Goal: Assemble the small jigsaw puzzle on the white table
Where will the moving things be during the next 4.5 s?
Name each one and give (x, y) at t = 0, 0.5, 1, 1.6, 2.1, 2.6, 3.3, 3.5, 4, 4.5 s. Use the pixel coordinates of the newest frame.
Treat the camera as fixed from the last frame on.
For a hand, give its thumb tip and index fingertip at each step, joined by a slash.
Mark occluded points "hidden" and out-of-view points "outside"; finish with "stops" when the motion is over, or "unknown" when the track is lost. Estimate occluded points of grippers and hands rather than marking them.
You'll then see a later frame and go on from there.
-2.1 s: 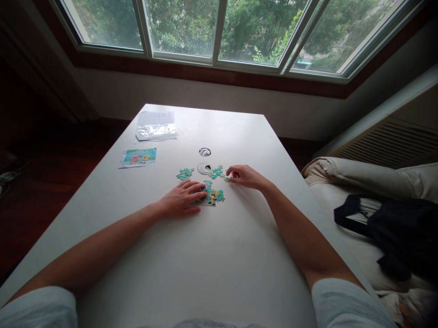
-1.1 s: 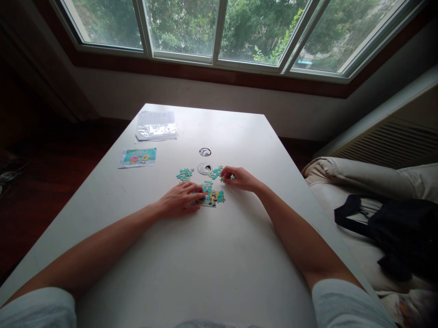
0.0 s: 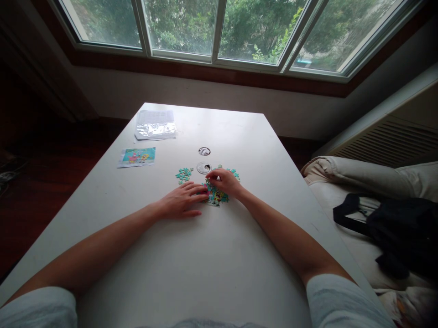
small teal jigsaw piece: hidden hidden hidden hidden hidden (229, 171) (225, 172) (224, 173) (223, 174) (220, 175)
right hand: (211, 180)/(207, 179) (209, 181)/(206, 180) (209, 181)/(205, 181) (214, 177)/(207, 179) (212, 182)/(205, 183) (239, 173)/(238, 173) (224, 175)/(223, 173) (224, 176)/(222, 175) (222, 178)/(221, 176) (218, 174)/(218, 174)

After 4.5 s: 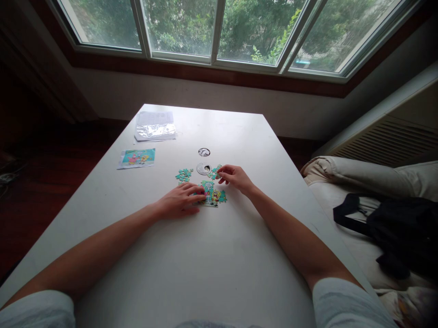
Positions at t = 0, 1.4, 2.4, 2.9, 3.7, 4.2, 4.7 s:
small teal jigsaw piece: (220, 176) (219, 180) (217, 177) (216, 188) stops
left hand: (199, 211)/(208, 199) (198, 207)/(207, 198) (196, 201)/(203, 195) stops
right hand: (218, 174)/(218, 174) (216, 177)/(221, 178) (217, 178)/(214, 175) (218, 191)/(219, 190) (220, 197)/(217, 198) stops

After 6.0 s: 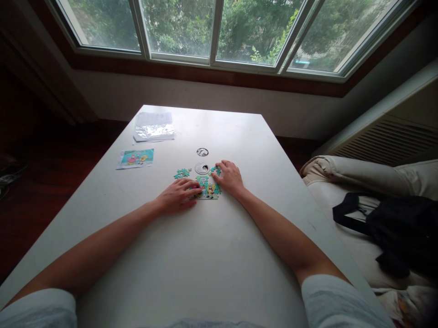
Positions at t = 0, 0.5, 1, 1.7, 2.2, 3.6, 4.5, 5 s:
left hand: (195, 202)/(204, 192) (197, 204)/(206, 191) (189, 184)/(190, 170) (193, 176)/(195, 164) (191, 174)/(194, 165) (186, 171)/(189, 170) (194, 179)/(198, 177) (207, 200)/(215, 194)
right hand: (214, 173)/(216, 165) (215, 173)/(216, 167) (216, 177)/(214, 170) (231, 160)/(225, 159) (241, 155)/(226, 155) (227, 170)/(224, 170) stops

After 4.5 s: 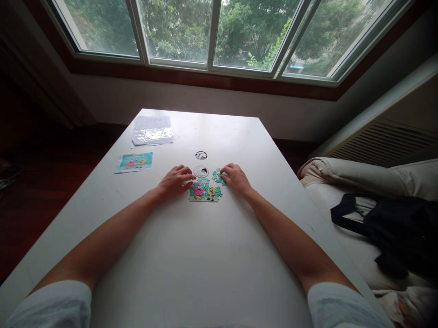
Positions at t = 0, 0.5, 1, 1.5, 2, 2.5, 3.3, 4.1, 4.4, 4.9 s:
small teal jigsaw piece: hidden (223, 173) (223, 171) (217, 175) (214, 182) stops
left hand: (192, 182)/(196, 180) (206, 204)/(214, 198) (210, 211)/(217, 199) (203, 202)/(212, 200) (203, 202)/(212, 199) (203, 202)/(213, 200) (204, 203)/(213, 200) (189, 180)/(191, 178) (189, 179)/(190, 180) (177, 169)/(181, 168)
right hand: (222, 175)/(221, 174) (222, 176)/(222, 173) (225, 171)/(225, 170) (218, 178)/(216, 175) (215, 184)/(212, 184) (214, 184)/(211, 184) (213, 185)/(213, 184) (225, 176)/(223, 176) (229, 176)/(224, 176) (234, 174)/(229, 175)

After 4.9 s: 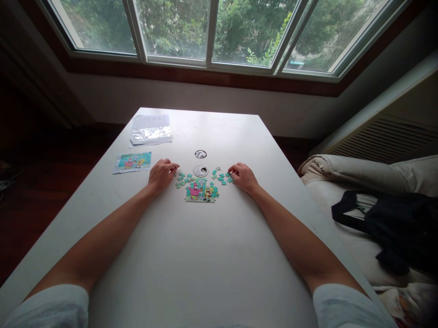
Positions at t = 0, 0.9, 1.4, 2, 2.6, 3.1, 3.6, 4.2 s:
left hand: (176, 168)/(180, 168) (179, 172)/(185, 174) (176, 172)/(186, 170) (181, 172)/(185, 173) (178, 172)/(187, 172) (176, 170)/(179, 169) (181, 174)/(187, 174) (184, 176)/(188, 174)
right hand: (234, 173)/(229, 174) (225, 175)/(220, 172) (222, 177)/(216, 174) stops

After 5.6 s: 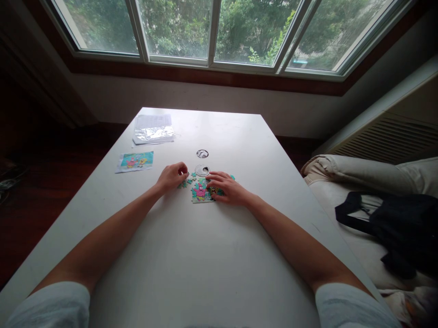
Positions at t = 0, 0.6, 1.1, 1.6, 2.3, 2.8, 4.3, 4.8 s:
small teal jigsaw piece: (187, 175) (195, 181) (195, 180) (195, 181) (195, 182) (196, 184) hidden hidden
left hand: (187, 175)/(186, 174) (196, 182)/(198, 181) (195, 182)/(197, 182) (195, 183)/(197, 183) (196, 185)/(196, 185) (197, 188)/(197, 184) (194, 190)/(196, 174) (195, 190)/(196, 175)
right hand: (214, 196)/(207, 189) (213, 198)/(209, 189) (213, 198)/(209, 189) (213, 198)/(209, 189) (213, 199)/(209, 190) (213, 199)/(209, 191) (215, 179)/(216, 177) (219, 180)/(215, 177)

